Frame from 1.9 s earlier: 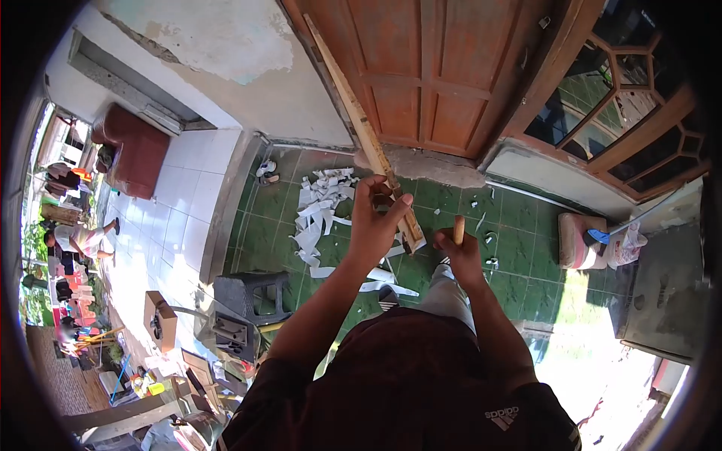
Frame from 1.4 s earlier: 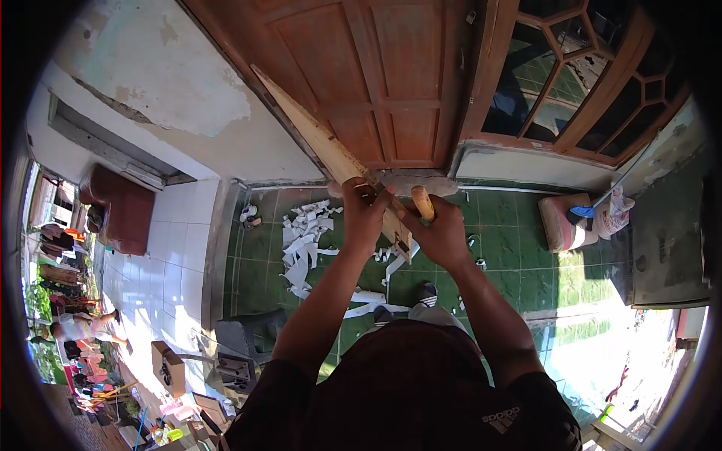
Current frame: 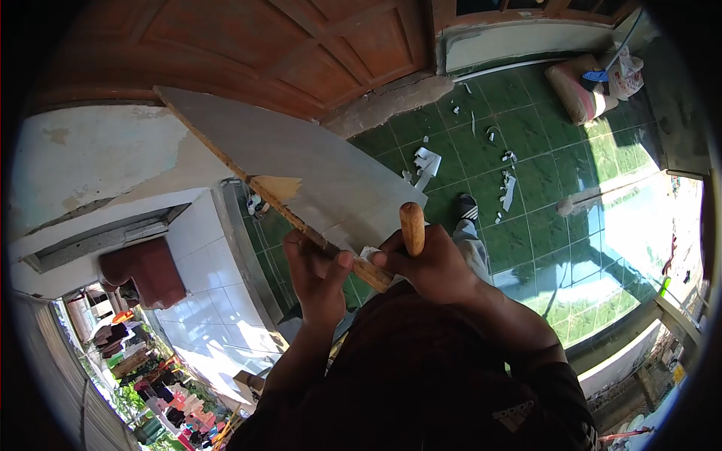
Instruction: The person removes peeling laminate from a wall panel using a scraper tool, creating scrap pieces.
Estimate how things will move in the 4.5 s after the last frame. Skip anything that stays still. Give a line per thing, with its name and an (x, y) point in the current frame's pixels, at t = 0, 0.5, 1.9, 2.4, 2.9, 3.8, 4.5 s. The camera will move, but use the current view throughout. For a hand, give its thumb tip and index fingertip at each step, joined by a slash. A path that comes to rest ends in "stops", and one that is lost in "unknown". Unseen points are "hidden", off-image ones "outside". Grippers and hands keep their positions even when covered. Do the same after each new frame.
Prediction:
wooden-handled scraper: (413, 235) (437, 212) (426, 276) (433, 269) (423, 270) (439, 193) (527, 146)
short grey laminate strip: (369, 254) (395, 245) hidden hidden hidden hidden hidden
thin curved laminate strip: hidden hidden hidden hidden hidden (410, 233) (487, 177)
left hand: (345, 253)/(310, 226) (332, 277)/(297, 233) (342, 256)/(307, 226) (348, 242)/(313, 219) (347, 242)/(315, 221) (342, 248)/(311, 222) (328, 270)/(302, 238)
right hand: (375, 257)/(382, 259) (412, 224)/(416, 229) (397, 283)/(395, 275) (408, 273)/(406, 266) (407, 271)/(407, 260) (421, 210)/(424, 209) (520, 153)/(524, 150)

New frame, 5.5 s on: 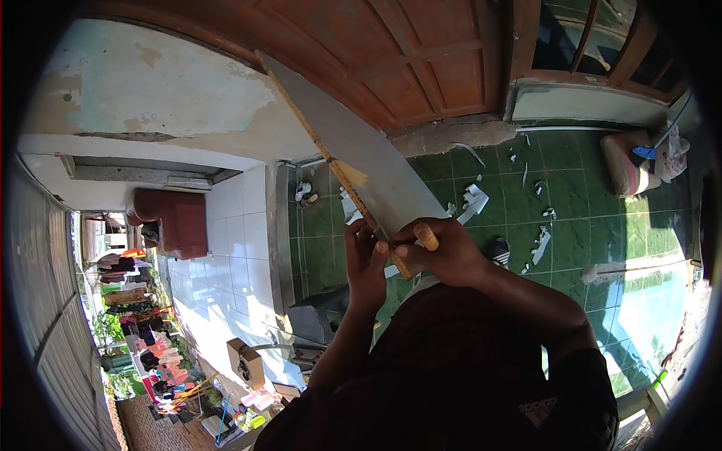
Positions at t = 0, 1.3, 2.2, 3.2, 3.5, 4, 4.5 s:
grey laminated wooden panel: (355, 163) (372, 174) (378, 173) (330, 163) (324, 168) (344, 173) (354, 174)
wooden-handled scraper: (423, 237) (482, 172) (587, 150) (421, 218) (427, 247) (421, 307) (415, 303)
long narrow laminate strip: hidden (454, 214) (538, 176) (581, 206) stops
left hand: (383, 241)/(368, 220) (380, 241)/(364, 219) (376, 243)/(357, 220) (382, 247)/(362, 220) (369, 256)/(356, 229) (379, 270)/(353, 227) (382, 273)/(350, 230)
right hand: (399, 253)/(400, 242) (483, 180)/(486, 179) (586, 159)/(589, 159) (389, 233)/(388, 225) (409, 267)/(414, 237) (417, 310)/(408, 290) (410, 305)/(403, 287)

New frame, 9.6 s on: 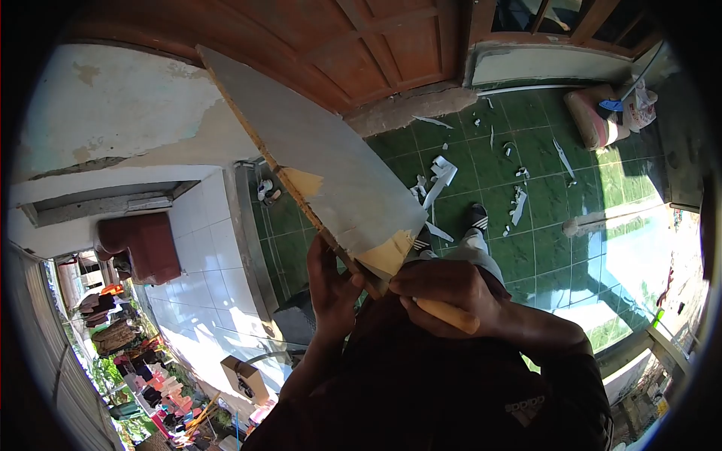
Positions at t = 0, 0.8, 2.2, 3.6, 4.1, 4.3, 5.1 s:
grey laminated wooden panel: (319, 163) (319, 163) (294, 162) (305, 155) stops
wooden-handled scraper: (415, 300) (416, 304) (384, 224) (394, 241) (391, 248) (392, 243) (380, 245)
left hand: (364, 277)/(319, 233) (359, 277)/(319, 232) (366, 274)/(328, 228) stops
right hand: (407, 304)/(399, 289) (409, 305)/(401, 293) (365, 243)/(363, 231) (370, 248)/(364, 240) (364, 253)/(359, 241) (366, 251)/(356, 242) (366, 252)/(362, 239)

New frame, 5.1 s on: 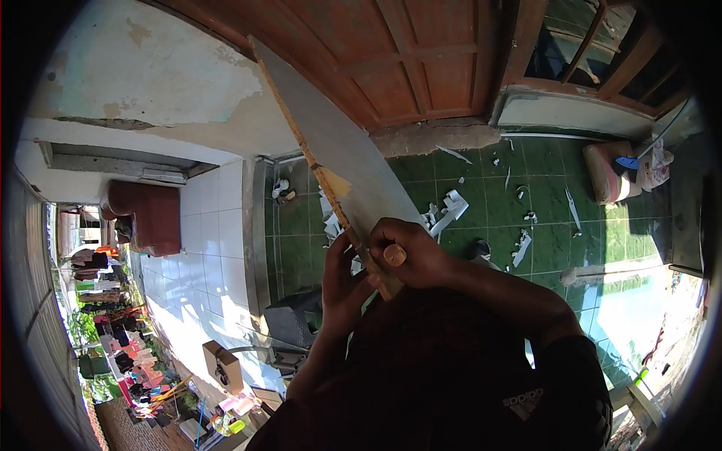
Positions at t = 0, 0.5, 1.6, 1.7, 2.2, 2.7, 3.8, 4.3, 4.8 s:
grey laminated wooden panel: (340, 163) (339, 162) (367, 175) (367, 177) (360, 179) (361, 178) (353, 175) (347, 178) (316, 178)
wooden-handled scraper: (393, 255) (403, 221) (438, 301) (427, 323) (417, 319) (419, 314) (410, 310) (401, 306) (411, 272)
left hand: (379, 277)/(348, 230) (381, 278)/(349, 230) (365, 262)/(347, 217) (360, 265)/(347, 219) (358, 266)/(350, 225) (364, 262)/(355, 222) (354, 269)/(345, 225) (350, 271)/(342, 227) (336, 281)/(324, 252)
right hand: (379, 260)/(378, 247) (401, 224)/(394, 214) (428, 313)/(424, 289) (407, 317)/(409, 293) (390, 300)/(391, 283) (399, 303)/(394, 274) (389, 301)/(382, 274) (384, 299)/(376, 272) (390, 271)/(374, 261)

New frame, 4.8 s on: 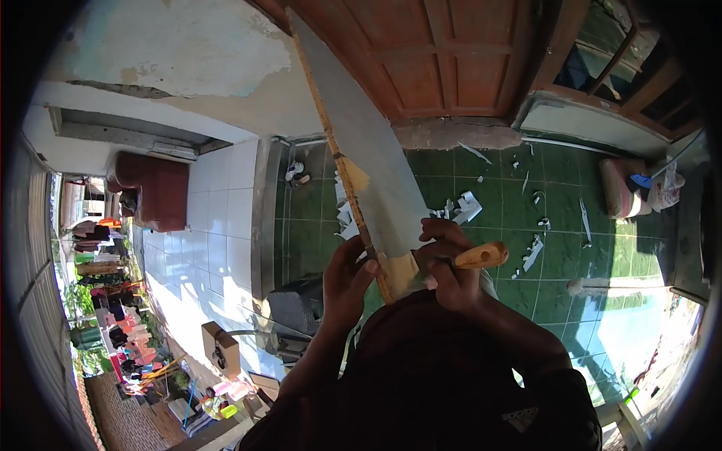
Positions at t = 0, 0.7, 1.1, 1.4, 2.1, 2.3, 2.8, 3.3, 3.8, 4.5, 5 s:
grey laminated wooden panel: (363, 152) (309, 190) (269, 202) (254, 207) (237, 189) (231, 177) (223, 130) (208, 118) (178, 138) (163, 164) (172, 169)
wooden-handled scraper: (457, 260) (432, 255) (369, 239) (337, 237) (369, 236) (346, 228) (272, 188) (257, 176) (207, 198) (172, 206) (153, 205)
left hand: (377, 265)/(361, 233) (278, 298)/(271, 289) (227, 284)/(221, 276) (214, 273)/(205, 265) (189, 243)/(179, 233) (182, 230)/(171, 219) (167, 175)/(162, 164) (165, 141)/(165, 132) (166, 138)/(165, 131) (168, 193)/(163, 185) (175, 207)/(168, 195)
right hand: (434, 258)/(420, 246) (413, 274)/(402, 267) (349, 258)/(344, 252) (321, 255)/(318, 249) (360, 249)/(360, 245) (338, 241)/(339, 237) (269, 194)/(269, 193) (253, 179)/(254, 177) (205, 199)/(205, 196) (171, 194)/(178, 184) (154, 193)/(157, 183)

